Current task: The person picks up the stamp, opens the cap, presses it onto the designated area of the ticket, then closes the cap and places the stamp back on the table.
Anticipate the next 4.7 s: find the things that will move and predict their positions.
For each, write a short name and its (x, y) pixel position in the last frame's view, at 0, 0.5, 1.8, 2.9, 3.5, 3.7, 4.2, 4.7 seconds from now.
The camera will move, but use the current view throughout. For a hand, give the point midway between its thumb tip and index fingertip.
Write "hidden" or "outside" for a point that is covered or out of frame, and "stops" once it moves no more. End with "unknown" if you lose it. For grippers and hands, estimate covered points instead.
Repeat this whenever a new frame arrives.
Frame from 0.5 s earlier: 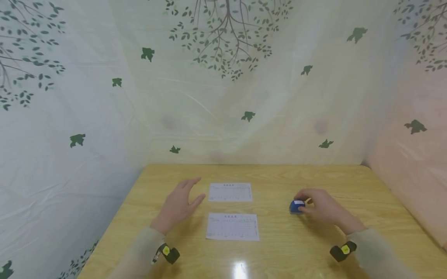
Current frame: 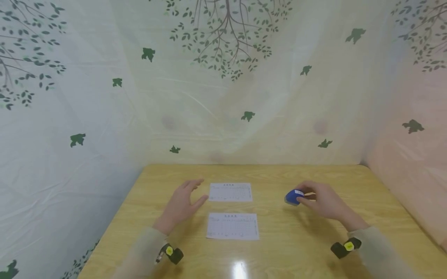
blue stamp: (294, 197) (285, 188) (278, 193) (294, 185) (292, 180) (291, 180) (291, 181) (293, 183)
grey stamp cap: (289, 202) (277, 194) (268, 194) (267, 200) (279, 222) (280, 225) (283, 231) (285, 233)
left hand: (207, 188) (233, 187) (275, 197) (273, 203) (281, 224) (282, 228) (286, 233) (288, 235)
right hand: (296, 196) (289, 188) (282, 192) (300, 183) (297, 179) (296, 179) (296, 180) (299, 182)

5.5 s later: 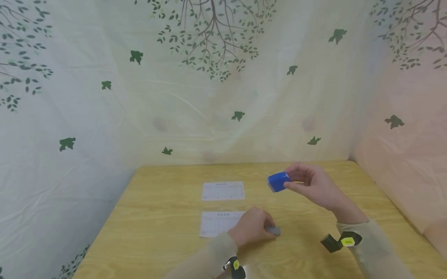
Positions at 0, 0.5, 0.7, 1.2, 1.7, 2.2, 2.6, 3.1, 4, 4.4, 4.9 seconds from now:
blue stamp: (279, 181) (278, 182) (277, 182) (279, 178) (281, 177) (281, 177) (281, 179) (275, 179) (259, 172) (251, 172) (244, 173)
left hand: (276, 232) (276, 232) (277, 230) (265, 217) (218, 186) (211, 184) (213, 187) stops
right hand: (284, 181) (284, 181) (283, 181) (282, 174) (285, 175) (285, 176) (285, 177) (278, 175) (258, 169) (251, 170) (244, 172)

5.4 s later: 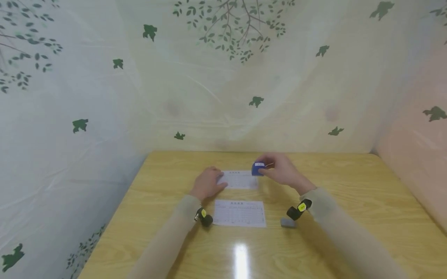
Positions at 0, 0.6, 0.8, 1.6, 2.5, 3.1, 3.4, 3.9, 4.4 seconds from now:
blue stamp: (258, 169) (256, 173) (255, 175) (253, 179) stops
right hand: (258, 167) (255, 171) (254, 173) (252, 177) (251, 180) stops

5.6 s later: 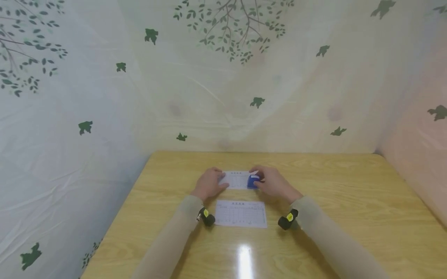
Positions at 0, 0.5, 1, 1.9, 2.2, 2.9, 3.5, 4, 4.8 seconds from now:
blue stamp: (254, 181) (256, 171) (264, 168) (293, 179) (306, 187) (313, 187) (307, 186) stops
left hand: (228, 179) (228, 179) (228, 179) (228, 180) (228, 180) (230, 176) (228, 190) (229, 207) (230, 213)
right hand: (253, 177) (257, 168) (266, 166) (297, 177) (311, 184) (317, 186) (310, 184) stops

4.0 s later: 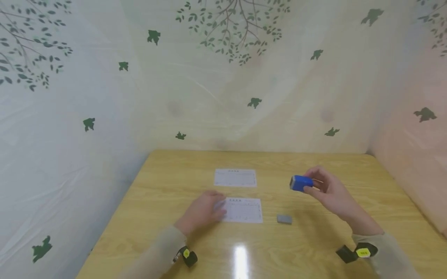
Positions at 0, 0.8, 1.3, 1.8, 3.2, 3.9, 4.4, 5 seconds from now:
blue stamp: (301, 184) (302, 185) (290, 186) (262, 202) (254, 216) stops
right hand: (304, 182) (305, 183) (291, 184) (261, 199) (253, 214) stops

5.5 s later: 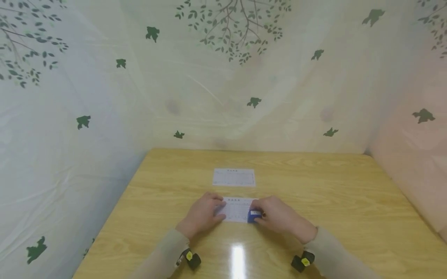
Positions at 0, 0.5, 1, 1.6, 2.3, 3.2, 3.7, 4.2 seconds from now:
blue stamp: (254, 216) (255, 215) (261, 194) (270, 192) (278, 192) (291, 190) (295, 191) (295, 191)
left hand: (226, 210) (226, 210) (228, 210) (226, 212) (225, 210) (281, 217) (292, 222) (289, 217)
right hand: (254, 217) (253, 213) (260, 194) (271, 191) (281, 190) (296, 188) stops

